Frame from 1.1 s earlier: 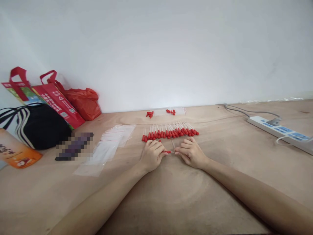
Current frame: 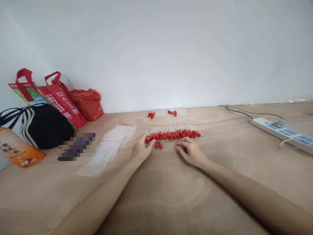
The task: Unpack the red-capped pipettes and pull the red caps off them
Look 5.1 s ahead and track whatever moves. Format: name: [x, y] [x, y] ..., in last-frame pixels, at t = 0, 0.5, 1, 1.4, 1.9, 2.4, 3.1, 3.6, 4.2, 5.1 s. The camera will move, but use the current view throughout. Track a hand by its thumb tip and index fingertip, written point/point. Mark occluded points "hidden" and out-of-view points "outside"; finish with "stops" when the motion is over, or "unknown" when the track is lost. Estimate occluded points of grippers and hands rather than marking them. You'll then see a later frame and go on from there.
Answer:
red pipette cap: [147, 140] [146, 139] [146, 132] [171, 151] [169, 154] [168, 157] [153, 143] stops
clear glass pipette tube: [147, 132] [149, 132] [152, 124] [178, 151] [176, 154] [175, 156] [178, 145] [177, 149] [177, 149] hidden
red pipette cap: [145, 138] [145, 138] [145, 138] [145, 138] [145, 138] [145, 138] [145, 138] [145, 138] [145, 138] [168, 150]
clear glass pipette tube: [145, 131] [145, 131] [145, 131] [145, 131] [145, 131] [145, 131] [145, 131] [145, 131] [146, 131] [178, 149]
left hand: [154, 141]/[152, 137] [151, 139]/[152, 134] [146, 136]/[148, 131] [164, 153]/[170, 151] [169, 155]/[171, 154] [167, 156]/[166, 160] [152, 146]/[154, 142] [155, 146]/[153, 147] [146, 139]/[144, 137] [166, 152]/[168, 149]
right hand: [179, 148]/[177, 148] [172, 155]/[171, 146] [183, 145]/[181, 140] [180, 151]/[177, 147] [179, 155]/[177, 155] [181, 157]/[179, 159] [186, 147]/[182, 145] [183, 148]/[181, 149] [178, 151]/[179, 149] [181, 151]/[177, 145]

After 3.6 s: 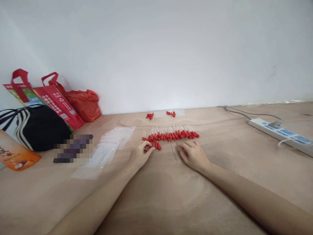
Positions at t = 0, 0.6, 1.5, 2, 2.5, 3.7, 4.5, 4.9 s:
red pipette cap: [143, 139] [144, 139] [167, 151] [166, 153] [166, 157] [150, 145] stops
clear glass pipette tube: [144, 133] [145, 133] [176, 151] [174, 154] [173, 157] [177, 149] stops
red pipette cap: hidden hidden [146, 141] [146, 141] [146, 141] [146, 141] [159, 147] [167, 154]
clear glass pipette tube: hidden hidden [147, 133] [147, 133] [147, 133] [147, 133] [173, 143] [176, 153]
left hand: [154, 148]/[152, 149] [145, 141]/[143, 139] [164, 154]/[166, 151] [167, 155]/[169, 154] [166, 156]/[166, 158] [145, 139]/[141, 140] [159, 150]/[159, 145] [167, 157]/[169, 152]
right hand: [181, 150]/[180, 150] [177, 153]/[177, 150] [179, 152]/[176, 146] [177, 156]/[172, 152] [179, 157]/[175, 157] [179, 152]/[177, 146] [181, 150]/[183, 134] [178, 154]/[176, 153]

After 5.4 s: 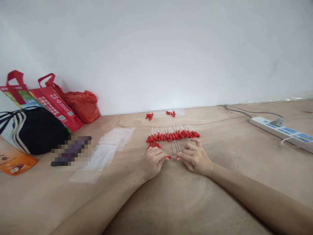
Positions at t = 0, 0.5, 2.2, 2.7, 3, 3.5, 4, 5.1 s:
red pipette cap: [168, 157] [157, 148] [147, 146] stops
clear glass pipette tube: [175, 157] [179, 149] [179, 151] [179, 151] hidden hidden hidden hidden
red pipette cap: [148, 139] [148, 139] hidden [159, 146] [166, 154] [167, 157] [166, 158] [147, 143]
clear glass pipette tube: [150, 132] [150, 132] [150, 132] [170, 143] [174, 154] [174, 157] [173, 158] [180, 148]
left hand: [169, 158]/[167, 161] [156, 148]/[159, 147] unknown
right hand: [179, 157]/[176, 158] [183, 151]/[179, 149] [184, 147]/[181, 148] [185, 150]/[186, 134] [178, 156]/[174, 151] [179, 156]/[177, 157] [179, 157]/[177, 159] [185, 149]/[181, 145]

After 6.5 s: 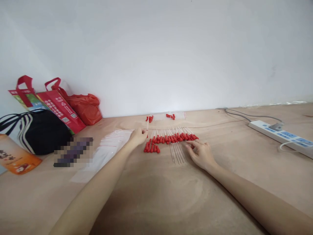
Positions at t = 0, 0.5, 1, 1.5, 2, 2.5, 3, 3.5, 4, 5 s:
red pipette cap: [146, 133] [160, 154] [165, 158] [166, 162] [151, 148] [149, 148] hidden hidden hidden hidden
clear glass pipette tube: [148, 124] [171, 149] [173, 157] [173, 162] [180, 152] [182, 154] [182, 154] [182, 154] hidden hidden
red pipette cap: hidden hidden hidden hidden [151, 141] [151, 141] [150, 138] [149, 135] [166, 157] [165, 161]
clear glass pipette tube: hidden hidden hidden hidden [152, 134] [152, 134] [151, 130] [151, 126] [175, 156] [172, 162]
left hand: [148, 134]/[148, 138] [161, 156]/[160, 157] [166, 162]/[166, 158] [166, 162]/[163, 163] [151, 151]/[155, 146] [154, 148]/[153, 148] [155, 138]/[150, 141] [149, 135]/[148, 138] [164, 159]/[164, 158] [168, 162]/[166, 163]
right hand: [188, 146]/[186, 143] [179, 157]/[179, 143] [176, 158]/[172, 157] [177, 162]/[175, 163] [184, 152]/[180, 151] [188, 148]/[186, 148] [184, 151]/[182, 150] [186, 147]/[183, 146] [178, 159]/[175, 150] [176, 163]/[171, 162]

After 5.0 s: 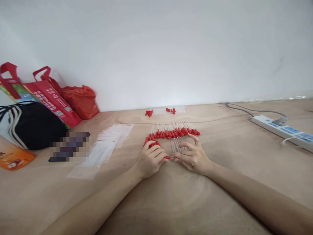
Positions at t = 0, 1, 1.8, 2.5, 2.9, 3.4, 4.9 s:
red pipette cap: [167, 157] [143, 136] [140, 137] [138, 139] [138, 139] [138, 139] [138, 133]
clear glass pipette tube: [174, 157] [185, 144] [186, 148] [186, 148] hidden hidden hidden
red pipette cap: hidden [151, 135] [150, 135] [158, 143] [166, 154] [167, 157] [144, 138]
clear glass pipette tube: hidden [152, 128] [152, 128] [171, 140] [176, 154] [174, 157] [187, 148]
left hand: [168, 158]/[167, 158] [144, 138]/[146, 133] [150, 135]/[145, 138] [157, 146]/[156, 146] [166, 157]/[167, 155] [166, 157]/[166, 160] [137, 135]/[139, 132]
right hand: [176, 158]/[171, 157] [192, 141]/[186, 137] [185, 146]/[183, 143] [192, 141]/[190, 133] [179, 155]/[176, 151] [180, 157]/[177, 158] [192, 145]/[188, 143]

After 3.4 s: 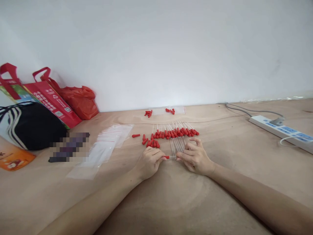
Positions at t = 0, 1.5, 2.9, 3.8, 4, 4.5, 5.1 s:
red pipette cap: [136, 136] [138, 134] [142, 138] [142, 138] [142, 138] [142, 138] hidden
red pipette cap: [166, 157] [143, 138] hidden hidden hidden hidden hidden
clear glass pipette tube: [174, 157] [186, 149] [186, 149] hidden hidden hidden hidden
red pipette cap: [152, 136] [152, 136] hidden [167, 152] [168, 153] [167, 156] [142, 136]
clear glass pipette tube: [153, 129] [153, 129] hidden [176, 152] [175, 153] [174, 156] [187, 144]
left hand: [166, 157]/[165, 161] [136, 135]/[139, 132] unknown
right hand: [179, 157]/[176, 158] [191, 145]/[187, 143] [192, 139]/[194, 148] [179, 153]/[175, 149] [178, 154]/[176, 151] [180, 157]/[179, 157] [194, 143]/[189, 141]

